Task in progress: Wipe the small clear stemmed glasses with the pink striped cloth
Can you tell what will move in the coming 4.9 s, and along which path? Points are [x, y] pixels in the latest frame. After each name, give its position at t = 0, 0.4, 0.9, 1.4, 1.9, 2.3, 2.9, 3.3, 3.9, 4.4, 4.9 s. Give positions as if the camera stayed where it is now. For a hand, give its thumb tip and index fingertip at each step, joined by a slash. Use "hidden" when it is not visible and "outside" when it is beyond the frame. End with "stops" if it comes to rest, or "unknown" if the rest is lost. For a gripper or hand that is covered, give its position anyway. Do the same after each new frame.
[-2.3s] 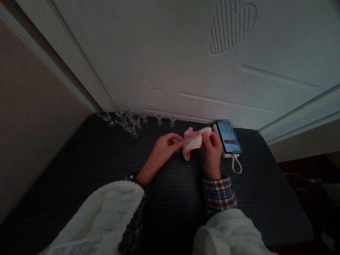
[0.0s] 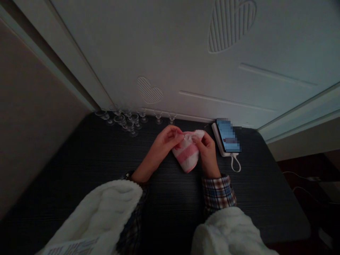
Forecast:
pink and white striped cloth: [187, 151] [188, 149] [186, 141] [187, 142] [185, 142] [187, 142] [189, 143] stops
small clear stemmed glass: [182, 136] [182, 136] [184, 132] [185, 131] [187, 133] [188, 132] [190, 133] stops
right hand: [194, 138]/[193, 136] [196, 136]/[193, 132] [194, 138]/[192, 130] [197, 136]/[197, 127] [193, 137]/[192, 134] [196, 135]/[194, 136] [199, 134]/[197, 136] [200, 134]/[198, 137] stops

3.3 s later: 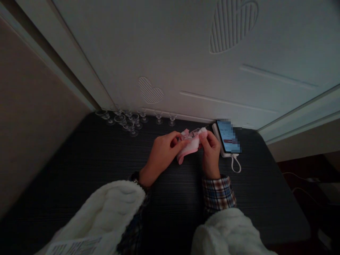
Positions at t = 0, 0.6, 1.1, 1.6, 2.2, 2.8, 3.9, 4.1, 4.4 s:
left hand: [188, 141]/[184, 143] [187, 143]/[185, 133] [184, 142]/[186, 133] [186, 142]/[186, 136] [186, 137]/[182, 143] [187, 139]/[187, 128] [188, 140]/[186, 129] [187, 141]/[187, 133] [187, 141]/[186, 135]

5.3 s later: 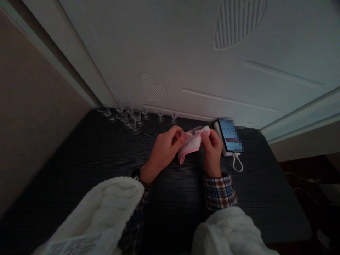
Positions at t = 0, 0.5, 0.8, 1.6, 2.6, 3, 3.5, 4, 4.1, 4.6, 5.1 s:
left hand: [188, 137]/[185, 138] [188, 139]/[187, 130] [188, 140]/[187, 134] [188, 138]/[187, 131] [189, 138]/[185, 140] [189, 139]/[187, 129] [190, 140]/[186, 138] [189, 138]/[185, 139] [189, 138]/[186, 137] [189, 139]/[189, 134] [190, 139]/[188, 137]

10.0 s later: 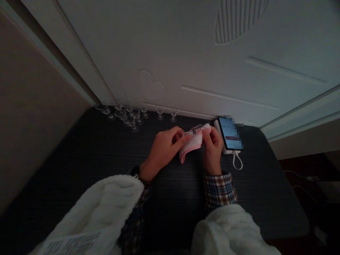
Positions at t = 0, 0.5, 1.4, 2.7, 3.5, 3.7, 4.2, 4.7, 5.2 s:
left hand: [187, 136]/[185, 140] [189, 135]/[187, 134] [188, 135]/[187, 126] [188, 135]/[186, 129] [189, 136]/[187, 133] [188, 136]/[184, 139] [190, 138]/[189, 128] [189, 136]/[187, 133] [188, 136]/[187, 128]

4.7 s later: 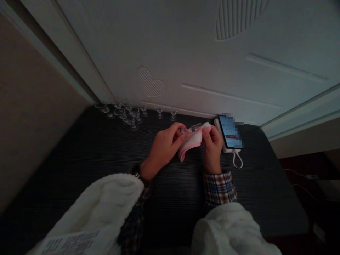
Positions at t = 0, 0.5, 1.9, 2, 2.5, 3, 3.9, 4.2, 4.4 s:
left hand: [189, 135]/[187, 132] [188, 135]/[187, 126] [189, 135]/[184, 137] [189, 135]/[184, 137] [189, 135]/[184, 137] [189, 134]/[186, 134] [188, 133]/[186, 129] [188, 134]/[186, 132] [189, 135]/[187, 124]

